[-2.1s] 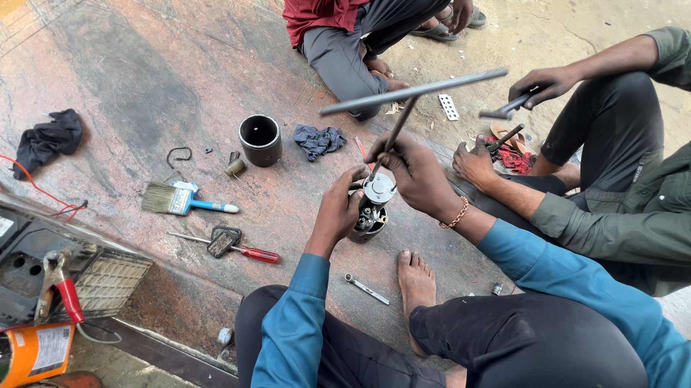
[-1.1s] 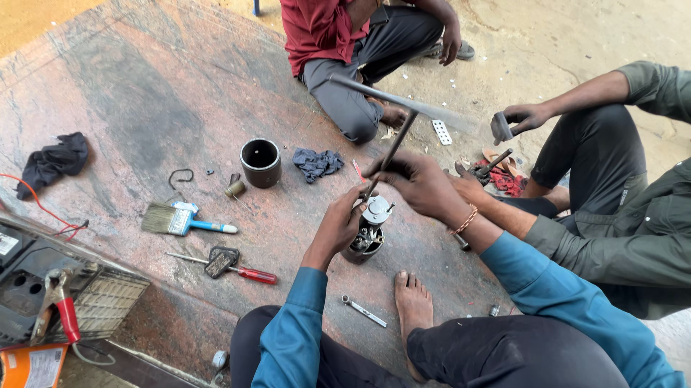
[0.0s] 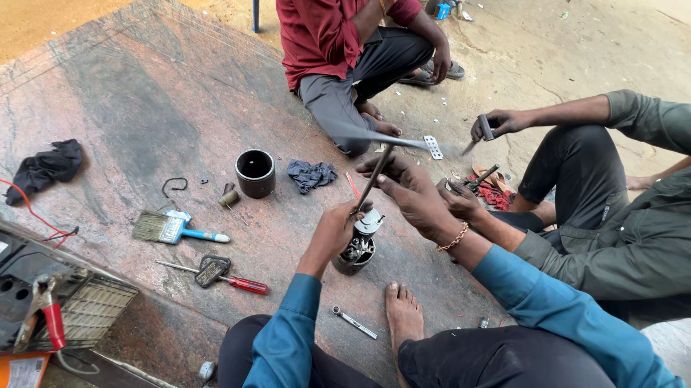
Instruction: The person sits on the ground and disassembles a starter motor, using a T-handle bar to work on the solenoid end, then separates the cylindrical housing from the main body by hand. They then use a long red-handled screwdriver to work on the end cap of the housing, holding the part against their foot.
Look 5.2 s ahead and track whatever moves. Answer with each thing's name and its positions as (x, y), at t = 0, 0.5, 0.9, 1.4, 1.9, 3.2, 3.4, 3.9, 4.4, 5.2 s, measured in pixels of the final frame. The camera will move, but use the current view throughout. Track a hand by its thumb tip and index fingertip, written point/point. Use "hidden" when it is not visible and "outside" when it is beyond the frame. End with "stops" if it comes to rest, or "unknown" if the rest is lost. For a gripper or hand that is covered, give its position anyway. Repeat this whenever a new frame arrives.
long steel T-handle socket wrench: (379, 167) (383, 163) (409, 151) (395, 159) (391, 151) (383, 149) (393, 154) (384, 162) (375, 160) (384, 165)
left hand: (359, 216)/(367, 202) (370, 216)/(355, 208) (355, 220)/(369, 203) (371, 213)/(369, 190) (358, 215)/(372, 197) (369, 217)/(349, 205) (368, 216)/(360, 192) (365, 221)/(357, 196) (365, 216)/(364, 191) (369, 218)/(350, 209)
right hand: (378, 182)/(369, 167) (368, 199)/(366, 175) (378, 188)/(370, 180) (371, 185)/(364, 177) (383, 174)/(372, 167) (373, 179)/(373, 161) (375, 179)/(374, 161) (372, 183)/(372, 164) stops

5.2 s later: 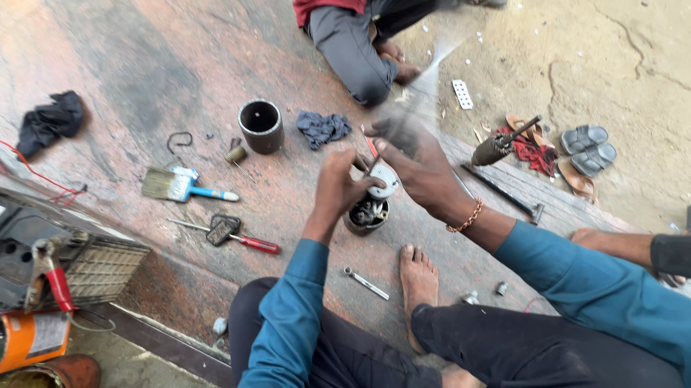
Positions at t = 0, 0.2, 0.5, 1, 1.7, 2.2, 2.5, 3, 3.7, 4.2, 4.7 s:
long steel T-handle socket wrench: (402, 121) (405, 111) (396, 117) (400, 103) (398, 111) (407, 95) (422, 106) (409, 107) (412, 100) stops
left hand: (382, 183)/(360, 172) (382, 181)/(384, 158) (375, 181)/(365, 168) (378, 185)/(362, 169) (373, 183)/(369, 150) (380, 184)/(377, 150) (373, 181)/(384, 163) (381, 181)/(372, 170) (375, 168)/(382, 152) (385, 172)/(379, 144) (377, 172)/(384, 146)

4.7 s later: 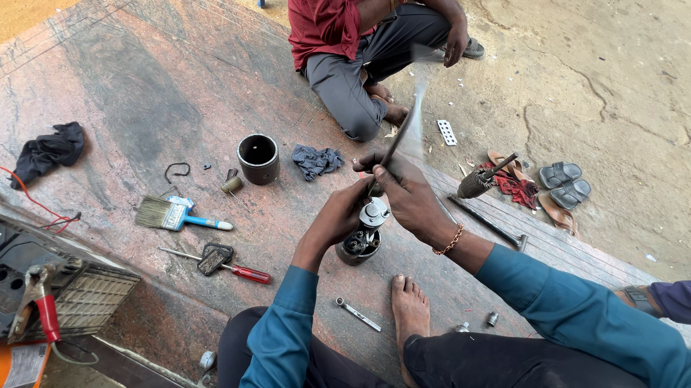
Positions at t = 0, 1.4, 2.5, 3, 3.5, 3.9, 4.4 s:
long steel T-handle socket wrench: (398, 138) (394, 151) (400, 149) (397, 147) (393, 147) (389, 146) (396, 146)

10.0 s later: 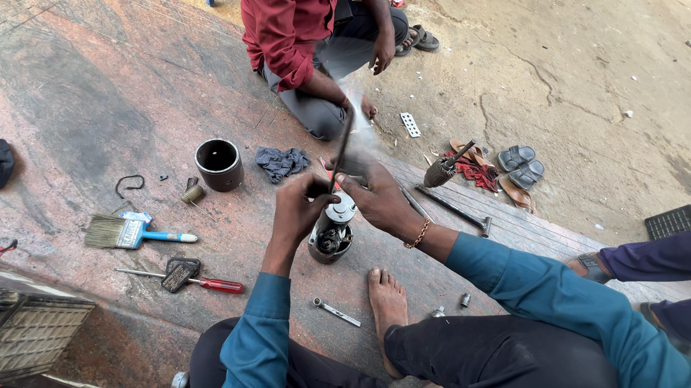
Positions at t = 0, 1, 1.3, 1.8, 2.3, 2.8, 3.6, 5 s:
long steel T-handle socket wrench: (344, 138) (355, 133) (354, 137) (353, 138) (350, 140) (359, 141) (356, 137) (356, 149)
left hand: (339, 198)/(329, 189) (338, 194)/(342, 179) (346, 191)/(335, 183) (343, 192)/(340, 163) (336, 196)/(346, 176) (344, 197)/(323, 191) (336, 196)/(341, 186) (342, 202)/(335, 191)
right hand: (338, 178)/(330, 161) (348, 175)/(338, 165) (355, 183)/(339, 162) (355, 183)/(343, 162) (347, 179)/(345, 162) (347, 179)/(343, 162) (359, 189)/(344, 164) (357, 192)/(340, 170)

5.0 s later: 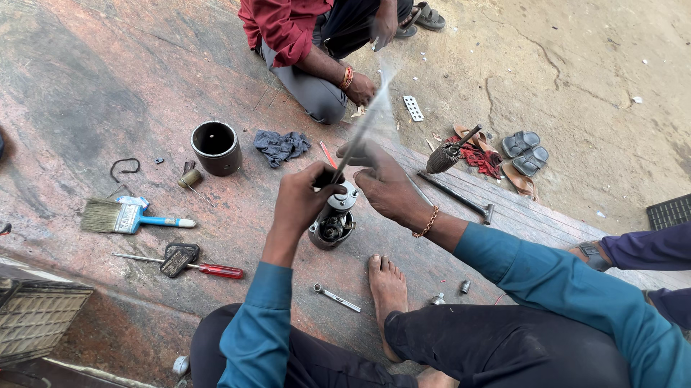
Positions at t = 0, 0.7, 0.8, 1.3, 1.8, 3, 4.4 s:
long steel T-handle socket wrench: (358, 134) (371, 129) (358, 130) (362, 131) (349, 128) (346, 138) (385, 184)
left hand: (344, 189)/(336, 177) (340, 187)/(346, 175) (344, 187)/(341, 174) (337, 190)/(345, 174) (349, 188)/(317, 167) (333, 205)/(318, 170) (334, 190)/(336, 172)
right hand: (359, 179)/(342, 155) (356, 177)/(344, 157) (356, 177)/(343, 158) (353, 180)/(341, 160) (352, 180)/(344, 161) (351, 189)/(343, 157) (403, 209)/(400, 217)

